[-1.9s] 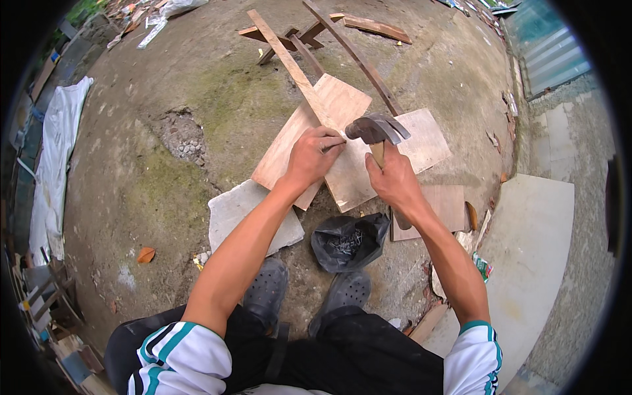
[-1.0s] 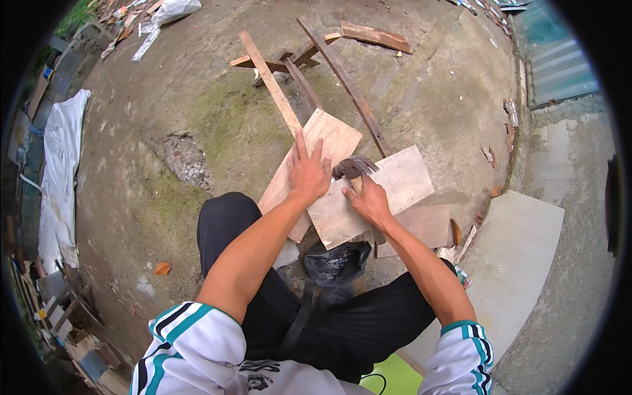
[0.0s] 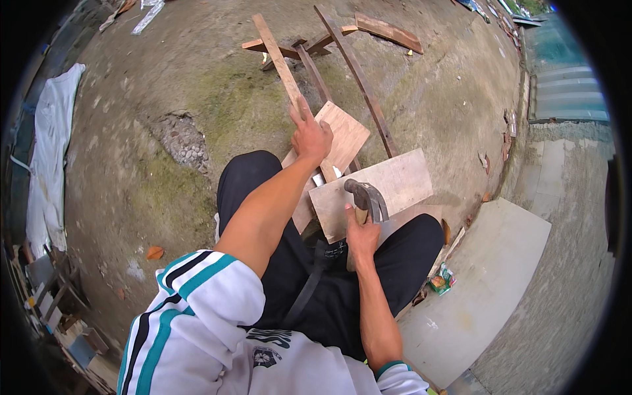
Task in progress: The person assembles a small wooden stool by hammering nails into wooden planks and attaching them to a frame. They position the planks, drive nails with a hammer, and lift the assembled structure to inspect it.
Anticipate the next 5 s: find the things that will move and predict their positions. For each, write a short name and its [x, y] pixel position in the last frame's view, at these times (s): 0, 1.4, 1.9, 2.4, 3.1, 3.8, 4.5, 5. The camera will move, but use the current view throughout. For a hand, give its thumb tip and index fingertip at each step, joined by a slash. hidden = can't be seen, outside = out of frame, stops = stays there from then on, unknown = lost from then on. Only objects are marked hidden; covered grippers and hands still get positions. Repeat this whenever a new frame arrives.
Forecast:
claw hammer with wooden handle: [361, 212] [362, 218] [360, 211] [359, 214] [350, 214] [349, 227] [338, 221] [337, 218]
right hand: [348, 204]/[360, 196] [352, 209]/[357, 203] [349, 202]/[353, 203] [344, 206]/[345, 214] [338, 207]/[340, 217] [342, 227]/[350, 228] [336, 227]/[346, 221] [333, 222]/[345, 219]

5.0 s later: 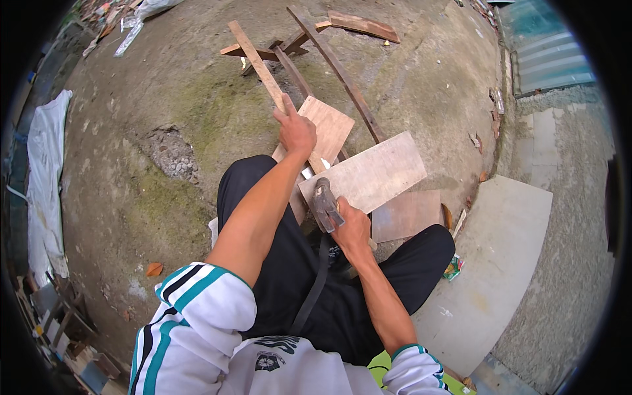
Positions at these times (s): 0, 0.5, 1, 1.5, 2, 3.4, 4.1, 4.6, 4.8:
claw hammer with wooden handle: [332, 211] [359, 208] [355, 211] [359, 202] [362, 198] [361, 185] [363, 185] [351, 190] [359, 186]
right hand: [328, 216]/[340, 211] [344, 197]/[346, 192] [344, 212]/[350, 213] [359, 203]/[362, 195] [361, 200]/[364, 191] [354, 190]/[354, 192] [355, 192]/[356, 192] [347, 195]/[353, 196] [343, 192]/[348, 192]

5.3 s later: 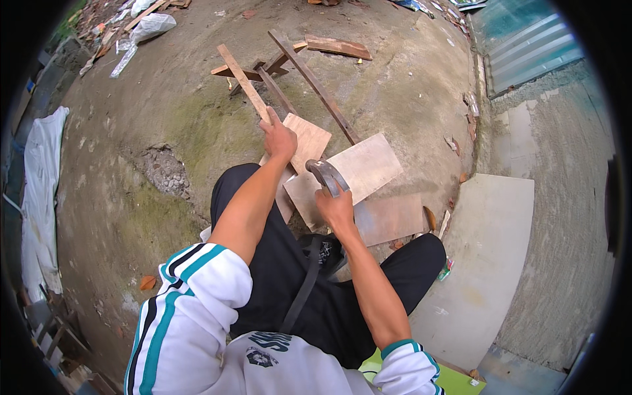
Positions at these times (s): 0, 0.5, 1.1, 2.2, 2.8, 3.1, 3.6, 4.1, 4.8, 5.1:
claw hammer with wooden handle: [330, 184] [379, 207] [362, 202] [388, 217] [381, 243] stops
wooden stool frame with plywood panel: [301, 124] [309, 124] [306, 125] [293, 118] [299, 124] [300, 122] [305, 112] [309, 87] [318, 123] [296, 134]
left hand: [288, 131]/[270, 108] [305, 142]/[281, 117] [323, 170]/[311, 162] [298, 161]/[285, 156] [288, 127]/[285, 132] [290, 111]/[292, 121] [309, 107]/[315, 112] [318, 111]/[320, 113] [321, 142]/[323, 143] [306, 153]/[308, 153]
right hand: [326, 194]/[329, 193] [363, 196]/[365, 203] [342, 193]/[349, 193] [384, 220]/[389, 219] [379, 224]/[384, 223] [369, 178]/[354, 181] [415, 136]/[410, 155] [427, 129]/[418, 140] [416, 143]/[411, 155] [395, 137]/[394, 148]

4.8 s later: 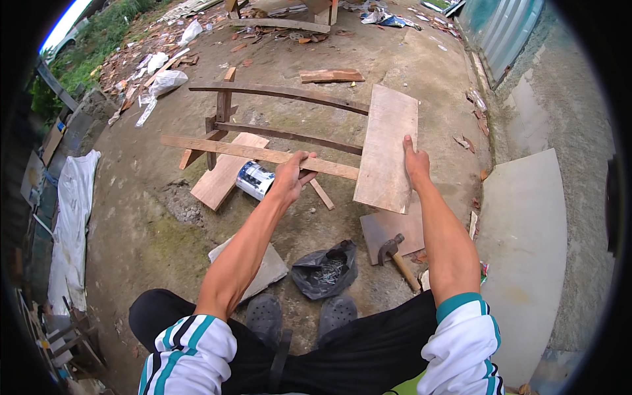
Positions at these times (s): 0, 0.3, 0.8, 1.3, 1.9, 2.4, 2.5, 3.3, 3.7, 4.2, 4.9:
wooden stool frame with plywood panel: [301, 137] [285, 152] [257, 187] [257, 196] [265, 197] [267, 195] [270, 195] [272, 194] [271, 197] stops
left hand: [304, 152]/[309, 154] [294, 166]/[298, 167] [274, 196]/[278, 195] [274, 204]/[279, 205] [302, 202]/[292, 226] [223, 183]/[208, 166] [228, 175]/[216, 159] [258, 163]/[243, 180] [257, 160]/[242, 178] stops
right hand: [405, 136]/[409, 153] [384, 137]/[391, 152] [343, 141]/[355, 151] [335, 140]/[350, 149] [349, 144]/[369, 144] [321, 156]/[332, 136] [321, 159]/[331, 138] [329, 165]/[336, 142] [329, 160]/[336, 139] [331, 158]/[337, 137] unknown

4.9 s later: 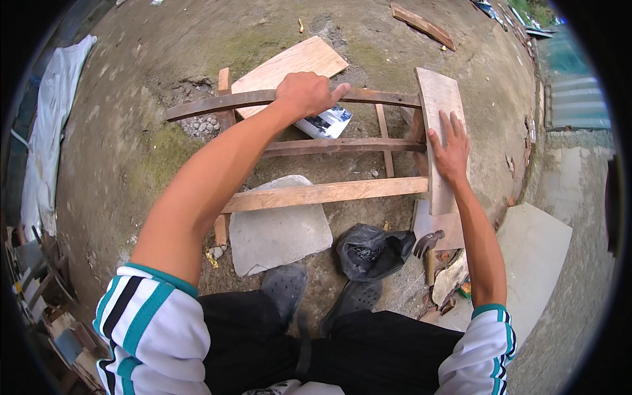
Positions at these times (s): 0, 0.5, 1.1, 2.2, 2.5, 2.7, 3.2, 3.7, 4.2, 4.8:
wooden stool frame with plywood panel: [338, 145] [328, 144] [330, 146] [366, 116] [361, 114] [338, 93] [356, 106] [367, 104] [387, 44] [417, 116]
left hand: [347, 88]/[315, 101] [268, 87]/[255, 63] [248, 98]/[242, 80] [258, 91]/[223, 83] [237, 76]/[198, 74] [237, 79]/[201, 76] [243, 82]/[208, 73] [241, 97]/[212, 76] [226, 20]/[209, 15] outside/[444, 48]

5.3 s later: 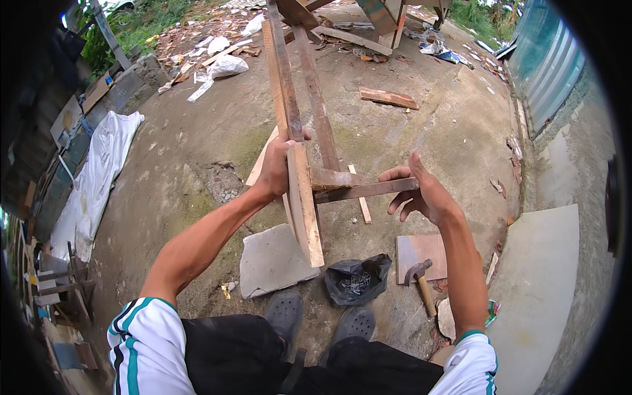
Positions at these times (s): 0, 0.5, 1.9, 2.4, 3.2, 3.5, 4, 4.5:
claw hammer with wooden handle: [423, 283] [423, 283] [423, 283] [423, 283] [423, 283] [420, 283] [400, 251] [230, 238]
wooden stool frame with plywood panel: [306, 123] [271, 129] [242, 149] [214, 161] [194, 181] [198, 179] [211, 179] [203, 180]
left hand: [292, 143]/[305, 141] [261, 179]/[264, 168] [235, 156]/[228, 178] [205, 172]/[202, 186] [184, 201]/[187, 218] [187, 199]/[188, 217] [201, 195]/[199, 212] [201, 195]/[202, 213]
right hand: [406, 155]/[385, 180] [301, 204]/[328, 220] [276, 227]/[290, 224] [264, 235]/[279, 233] [404, 234]/[407, 233] [420, 279]/[425, 276] [408, 251]/[416, 247] [247, 238]/[259, 231]

